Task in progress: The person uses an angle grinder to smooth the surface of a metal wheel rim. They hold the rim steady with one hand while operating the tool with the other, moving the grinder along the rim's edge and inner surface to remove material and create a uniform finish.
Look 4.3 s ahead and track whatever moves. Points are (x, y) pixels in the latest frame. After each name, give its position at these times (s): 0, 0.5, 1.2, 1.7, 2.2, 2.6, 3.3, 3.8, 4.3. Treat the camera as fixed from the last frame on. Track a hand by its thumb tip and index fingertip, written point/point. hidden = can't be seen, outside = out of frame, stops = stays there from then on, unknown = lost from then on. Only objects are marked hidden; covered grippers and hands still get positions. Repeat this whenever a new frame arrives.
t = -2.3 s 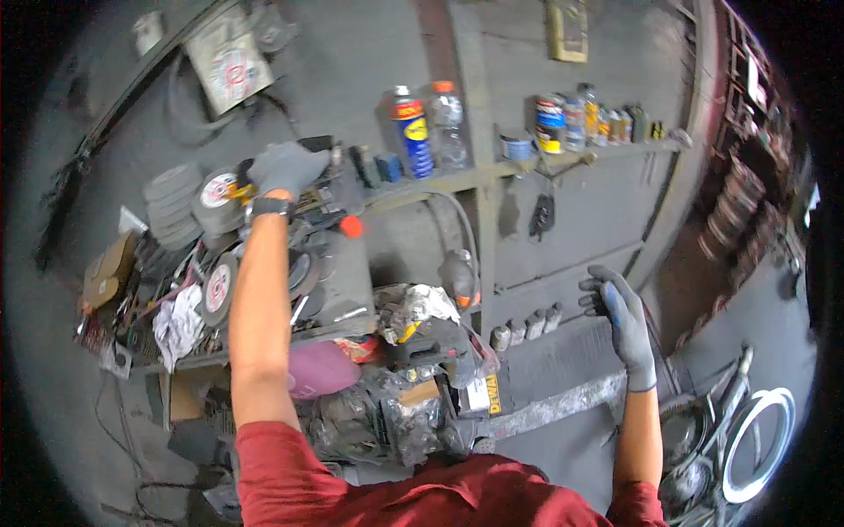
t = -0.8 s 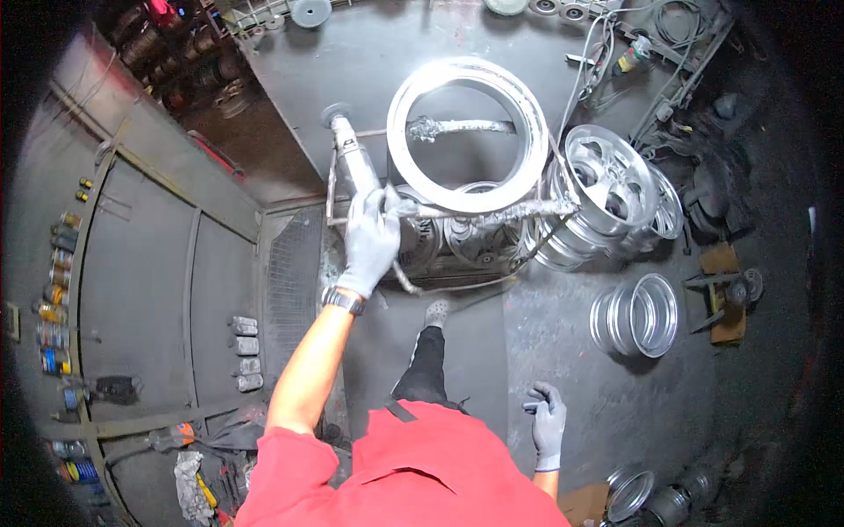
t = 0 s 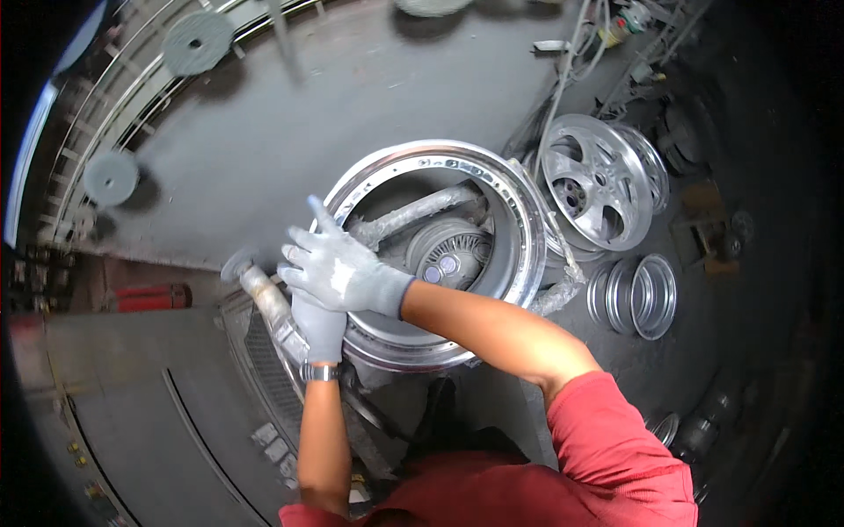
polished spokeless wheel rim: (430, 253) (419, 255) (423, 261) (514, 373) (532, 428) (480, 308) (429, 256) stops
left hand: (329, 274)/(312, 259) (323, 269)/(313, 257) (375, 170)/(361, 158) (519, 422)/(552, 416) (539, 468)/(566, 465) (476, 333)/(491, 327) (383, 171)/(357, 163) (376, 323)/(358, 329) (388, 442)/(389, 439)
right hand: (304, 278)/(302, 260) (517, 191)/(523, 182) (513, 355)/(517, 358) (625, 373)/(628, 344) (619, 430)/(621, 396) (594, 283)/(593, 259) (514, 285)/(523, 278) (511, 291)/(512, 284) (555, 425)/(557, 430)

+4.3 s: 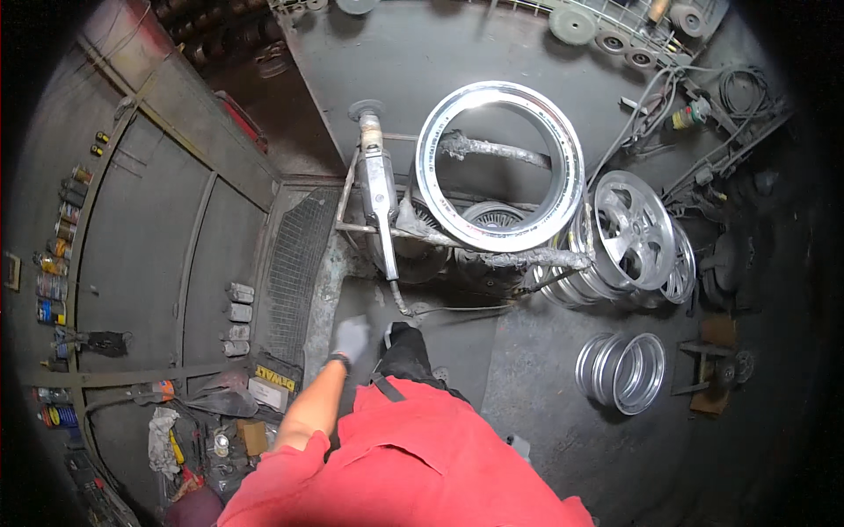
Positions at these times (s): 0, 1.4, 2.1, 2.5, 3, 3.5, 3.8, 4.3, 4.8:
large gray grinder with disc: (377, 182) (384, 189) (355, 248) (383, 290) (415, 332) (389, 315) (384, 317) (403, 326) (399, 338)
left hand: (366, 329)/(367, 330) (362, 134)/(369, 131) (332, 181)/(349, 178) (340, 226)/(353, 223) (366, 275)/(377, 275) (342, 264)/(347, 267) (328, 275)/(333, 274) (336, 299)/(341, 300) (336, 305)/(341, 304)
right hand: (506, 432)/(505, 439) (390, 276)/(408, 270) (387, 342)/(405, 325) (432, 370)/(441, 346) (470, 387)/(473, 370) (452, 368)/(453, 349) (493, 295)/(494, 284) (552, 132)/(564, 134) (552, 234)/(554, 241)

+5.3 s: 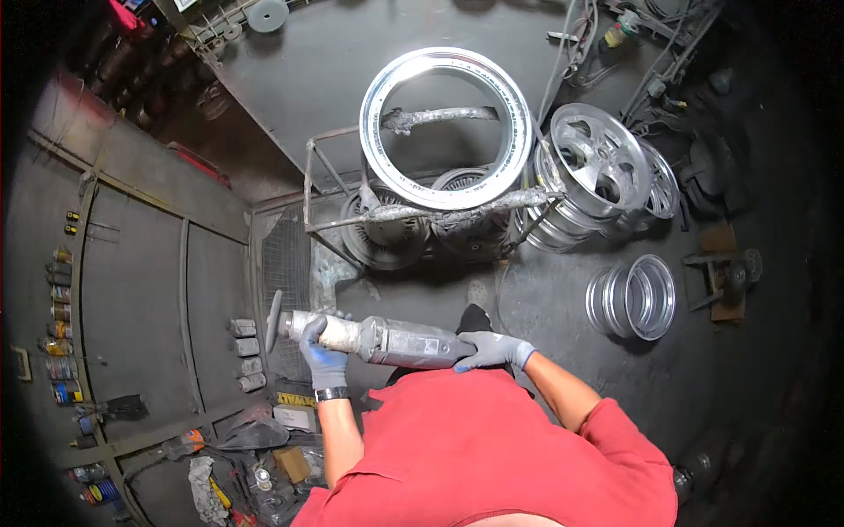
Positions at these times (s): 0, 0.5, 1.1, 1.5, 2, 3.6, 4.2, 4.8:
large gray grinder with disc: (385, 343) (440, 311) (528, 272) (559, 243) (566, 233) (555, 254) (587, 204) (489, 285)
left hand: (318, 321)/(323, 313) (378, 255)/(385, 252) (500, 218)/(499, 219) (523, 190)/(526, 191) (531, 183)/(534, 184) (527, 202)/(527, 204) (545, 158)/(551, 160) (488, 222)/(487, 225)
right hand: (458, 370)/(453, 342) (526, 384)/(509, 353) (579, 343)/(582, 328) (619, 310)/(621, 299) (621, 309)/(626, 301) (605, 326)/(608, 318) (652, 272)/(653, 259) (499, 386)/(507, 377)

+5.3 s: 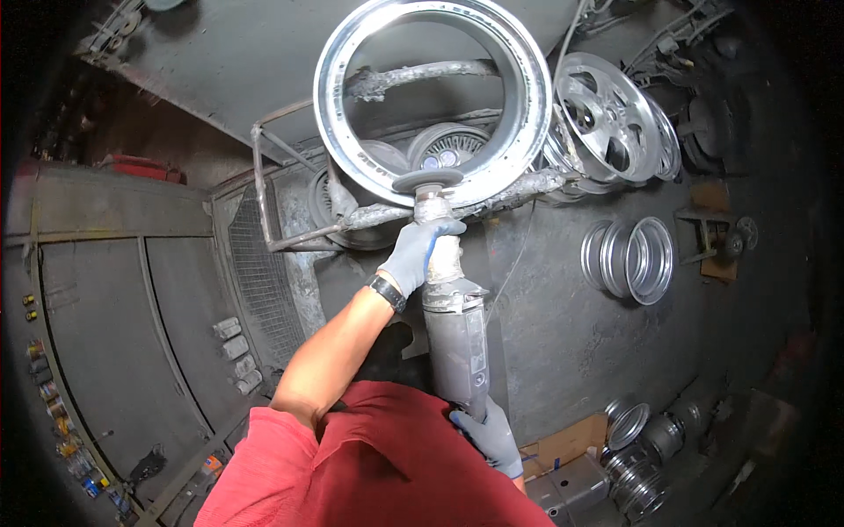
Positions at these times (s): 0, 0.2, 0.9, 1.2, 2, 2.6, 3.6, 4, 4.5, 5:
large gray grinder with disc: (452, 306) (483, 304) (605, 215) (588, 244) (503, 280) (594, 226) (489, 288) (524, 279) (572, 256) (513, 295)
left hand: (461, 226)/(457, 227) (484, 227)/(480, 228) (562, 157)/(565, 156) (545, 182)/(550, 182) (480, 212)/(476, 208) (567, 178)/(561, 174) (476, 220)/(469, 213) (501, 217)/(493, 213) (551, 199)/(541, 193) (501, 228)/(492, 223)
right hand: (458, 416)/(461, 396) (498, 410)/(501, 391) (662, 297)/(665, 281) (643, 325)/(647, 310) (545, 364)/(542, 349) (642, 286)/(637, 276) (519, 370)/(511, 360) (565, 345)/(557, 337) (608, 325)/(602, 319) (533, 374)/(528, 368)

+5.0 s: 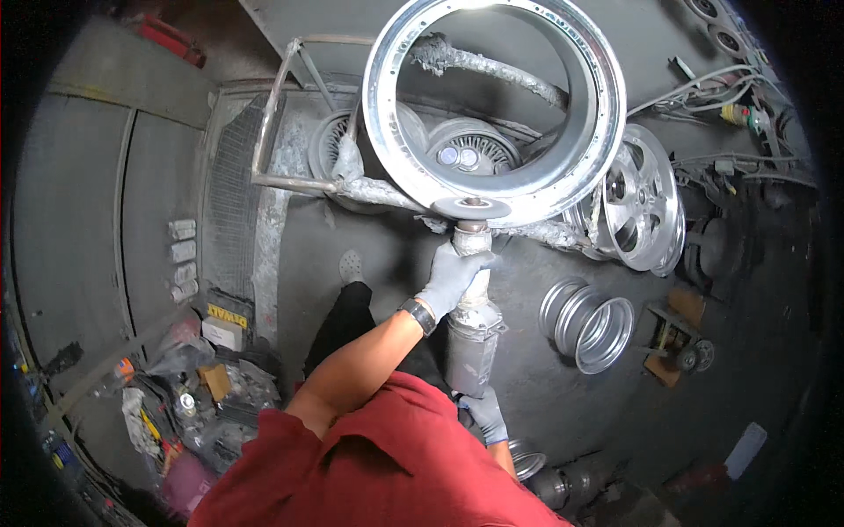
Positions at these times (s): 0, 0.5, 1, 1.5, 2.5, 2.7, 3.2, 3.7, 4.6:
large gray grinder with disc: (473, 321) (445, 302) (530, 316) (492, 325) (491, 318) (491, 318) (487, 318) (469, 328) (443, 327)
left hand: (495, 258)/(488, 248) (467, 239)/(461, 224) (544, 258)/(538, 249) (511, 262)/(508, 255) (506, 262)/(501, 252) (506, 259)/(500, 248) (504, 255)/(496, 247) (494, 265)/(490, 256) (482, 254)/(477, 252)
right hand: (459, 398)/(457, 390) (440, 386)/(435, 378) (527, 396)/(524, 387) (478, 408)/(476, 401) (482, 395)/(480, 389) (486, 394)/(483, 384) (489, 391)/(487, 383) (446, 409)/(444, 399) (404, 434)/(410, 424)

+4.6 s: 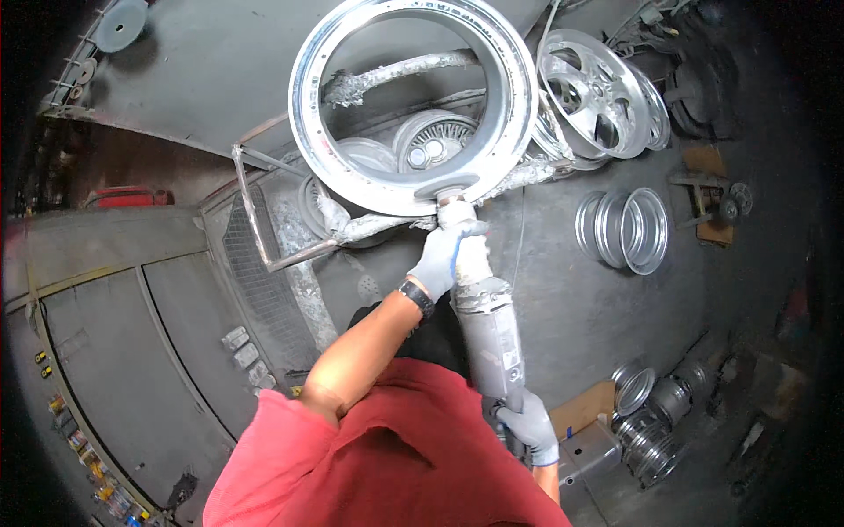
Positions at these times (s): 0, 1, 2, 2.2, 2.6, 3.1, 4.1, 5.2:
large gray grinder with disc: (483, 303) (399, 308) (475, 302) (506, 293) (468, 309) (382, 303) (445, 314) (467, 303)
left hand: (479, 226)/(476, 226) (425, 222)/(431, 226) (477, 230)/(476, 231) (500, 230)/(498, 226) (468, 242)/(461, 234) (405, 236)/(404, 218) (459, 252)/(453, 238) (468, 245)/(461, 232)
right hand: (498, 410)/(500, 399) (369, 443)/(387, 437) (490, 410)/(497, 396) (531, 385)/(534, 371) (478, 401)/(477, 396) (371, 399)/(371, 392) (435, 391)/(435, 385) (474, 378)/(475, 371)

